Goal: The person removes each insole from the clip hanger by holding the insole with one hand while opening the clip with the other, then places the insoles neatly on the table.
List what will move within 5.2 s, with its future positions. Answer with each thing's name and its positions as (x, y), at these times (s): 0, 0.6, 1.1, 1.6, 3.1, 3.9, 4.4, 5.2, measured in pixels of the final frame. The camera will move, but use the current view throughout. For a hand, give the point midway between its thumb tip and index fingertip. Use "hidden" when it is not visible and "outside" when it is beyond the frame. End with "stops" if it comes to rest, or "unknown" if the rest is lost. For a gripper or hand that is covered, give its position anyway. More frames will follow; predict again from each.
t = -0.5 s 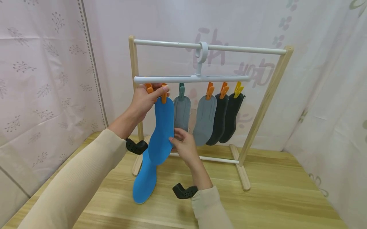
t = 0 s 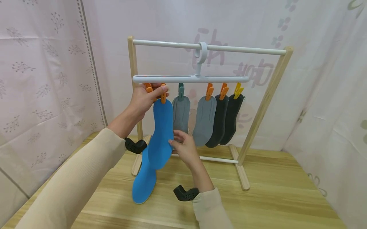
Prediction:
blue insole: (162, 133) (160, 151) (160, 162) (161, 168) (162, 178) stops
gray insole: (181, 116) (181, 116) (181, 116) (181, 116) (181, 116) (181, 116) (181, 116) (180, 130)
left hand: (171, 84) (171, 86) (171, 86) (171, 87) (173, 89) (173, 90) stops
right hand: (176, 136) (175, 149) (174, 158) (175, 163) (178, 173) (178, 161) (195, 132) (187, 136)

